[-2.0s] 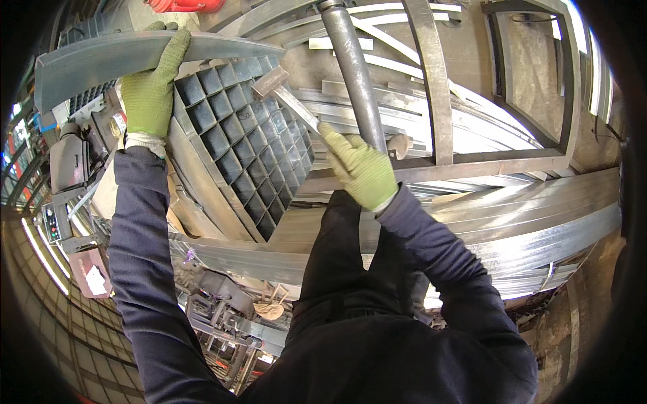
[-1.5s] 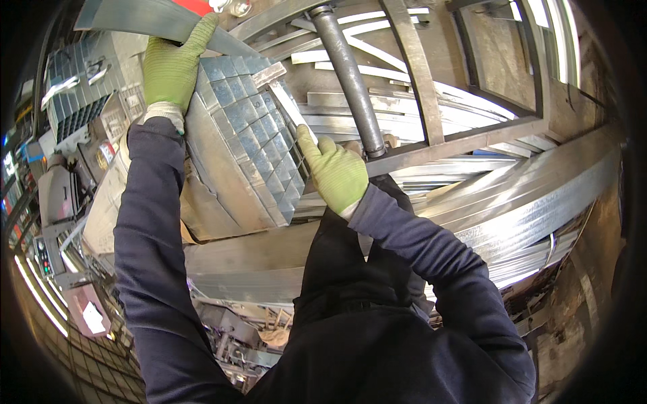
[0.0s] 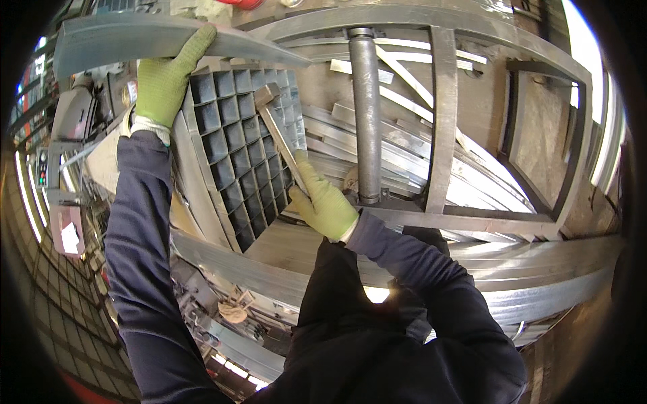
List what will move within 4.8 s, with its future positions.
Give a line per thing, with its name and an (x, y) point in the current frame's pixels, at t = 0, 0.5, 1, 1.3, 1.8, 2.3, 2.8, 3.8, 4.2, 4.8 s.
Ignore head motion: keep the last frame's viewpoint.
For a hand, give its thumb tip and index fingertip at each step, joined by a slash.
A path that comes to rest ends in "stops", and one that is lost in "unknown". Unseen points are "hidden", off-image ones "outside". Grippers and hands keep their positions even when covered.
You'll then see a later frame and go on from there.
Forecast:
metal-handled hammer: (280, 136) (281, 138) (282, 138) (285, 140) (306, 147) (275, 142) (280, 140) (276, 156) (283, 157) (284, 149)
left hand: (205, 42)/(205, 26) (189, 56)/(195, 38) (196, 43)/(187, 37) (184, 52)/(192, 32) (195, 38)/(187, 32) (201, 34)/(191, 32) (187, 46)/(184, 35) (213, 31)/(204, 25) stops
right hand: (295, 196)/(299, 153) (305, 199)/(302, 158) (305, 198)/(301, 155) (303, 196)/(303, 151) (301, 206)/(317, 160) (286, 198)/(291, 155) (299, 199)/(298, 153) (276, 220)/(293, 179) (280, 220)/(297, 180) (285, 204)/(300, 163)

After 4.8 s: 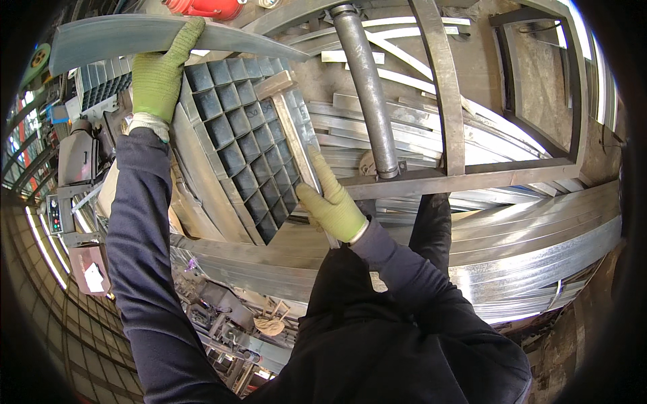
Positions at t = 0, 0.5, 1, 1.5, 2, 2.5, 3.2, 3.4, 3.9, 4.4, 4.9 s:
metal-handled hammer: (291, 134) (288, 126) (287, 127) (295, 126) (313, 127) (306, 137) (335, 159) (333, 153) (333, 148) (444, 226) (433, 221)
long square steel tube: (187, 34) (184, 37) (182, 45) (186, 37) (195, 27) (200, 28) (200, 31) (201, 33) (200, 33) (195, 25) (298, 5)
left hand: (198, 30)/(188, 26) (194, 39)/(190, 31) (177, 61)/(190, 37) (190, 42)/(187, 30) (209, 19)/(198, 17) (207, 18)/(198, 14) (185, 23)/(183, 19) (188, 23)/(182, 24) (195, 28)/(187, 27) (161, 16)/(160, 3) (319, 9)/(301, 3)
right hand: (302, 190)/(311, 146) (313, 179)/(309, 137) (318, 182)/(309, 139) (320, 179)/(315, 139) (303, 187)/(325, 147) (301, 184)/(318, 149) (330, 209)/(343, 174) (328, 197)/(343, 163) (334, 191)/(347, 159) (421, 260)/(443, 244) (411, 254)/(430, 238)

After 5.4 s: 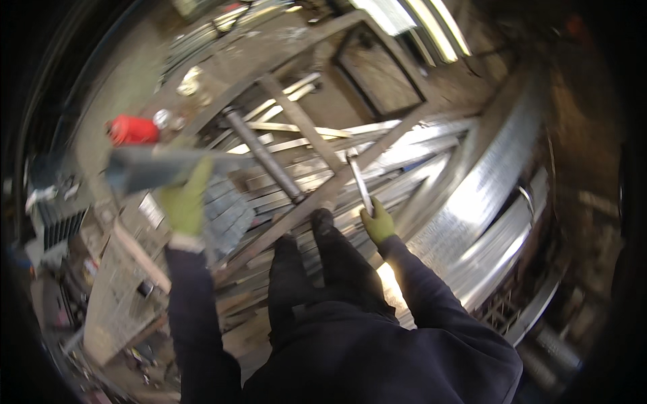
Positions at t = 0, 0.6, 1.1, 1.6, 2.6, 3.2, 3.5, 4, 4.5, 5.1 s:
metal-handled hammer: (361, 185) (417, 131) (405, 134) stops
long square steel tube: (182, 168) (167, 239) (175, 262) (171, 202) (223, 195) (225, 203) (224, 203) (217, 189) (233, 185) (240, 183)
right hand: (363, 210)/(371, 198) (405, 139)/(416, 130) (397, 134)/(413, 127) (320, 159)/(320, 134) (208, 185)/(214, 161) (203, 188)/(209, 161) (203, 188)/(209, 162) (209, 185)/(212, 161) (225, 181)/(229, 162) (234, 179)/(238, 163)

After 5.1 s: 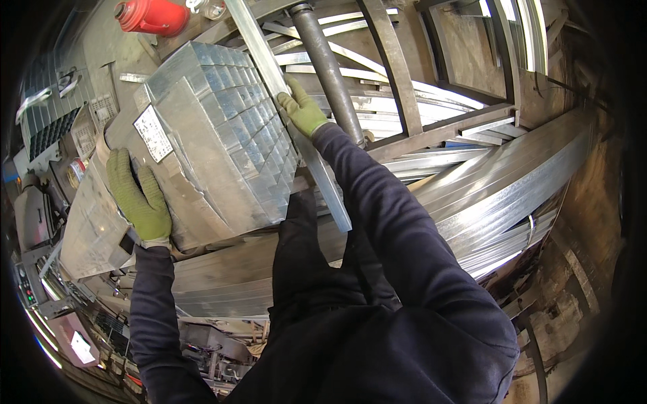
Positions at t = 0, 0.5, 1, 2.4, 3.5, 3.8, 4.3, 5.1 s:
long square steel tube: (285, 103) (286, 106) (291, 109) (275, 101) (246, 90) (302, 86) (420, 86) (434, 131)
right hand: (280, 96)/(288, 76) (276, 97)/(283, 78) (279, 95)/(287, 75) (264, 94)/(269, 63) (190, 24)/outside outside (409, 46)/(424, 28) (481, 110)/(483, 121)

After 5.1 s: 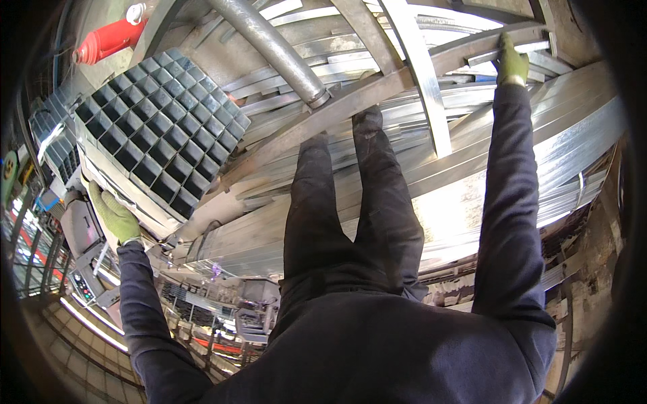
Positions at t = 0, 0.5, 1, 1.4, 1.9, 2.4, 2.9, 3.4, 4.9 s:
metal-handled hammer: (511, 52) (488, 110) (264, 125) (264, 120) (266, 122) (250, 105) (228, 90) (218, 76) (264, 202)
left hand: (105, 193)/(92, 183) (96, 189)/(88, 177) (88, 172)/(81, 153) (90, 170)/(81, 152) (91, 171)/(82, 155) (92, 174)/(82, 157) (93, 174)/(83, 158) (95, 174)/(85, 157) (102, 148)/(91, 137)
right hand: (503, 32)/(511, 48) (472, 123)/(470, 106) (259, 139)/(265, 114) (264, 136)/(271, 112) (265, 140)/(272, 116) (245, 127)/(252, 101) (224, 107)/(233, 85) (207, 86)/(220, 65) (268, 240)/(263, 203)

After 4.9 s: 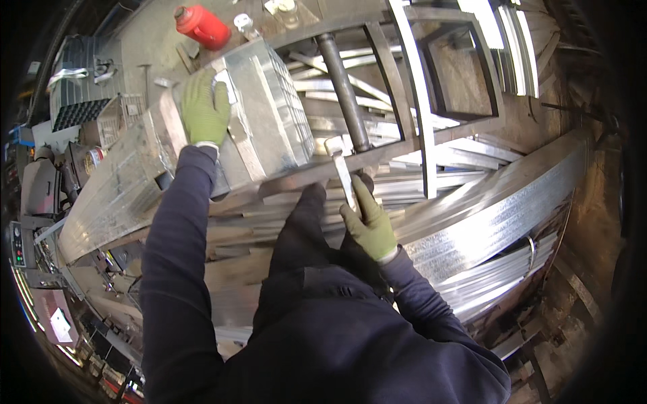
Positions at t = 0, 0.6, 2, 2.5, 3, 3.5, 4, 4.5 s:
metal-handled hammer: (346, 182) (213, 140) (234, 165) stops
short flat metal block: hidden hidden (311, 102) (330, 75) (303, 90) (312, 104) (313, 105) (306, 89)
left hand: (220, 84)/(214, 70) (162, 200)/(142, 175) (172, 146)/(157, 142) stops
right hand: (343, 208)/(353, 176) (233, 169)/(221, 147) (303, 108)/(318, 84) (321, 75)/(337, 48) (298, 99)/(316, 63) (302, 117)/(319, 84) (305, 117)/(322, 81) (294, 95)/(314, 63)

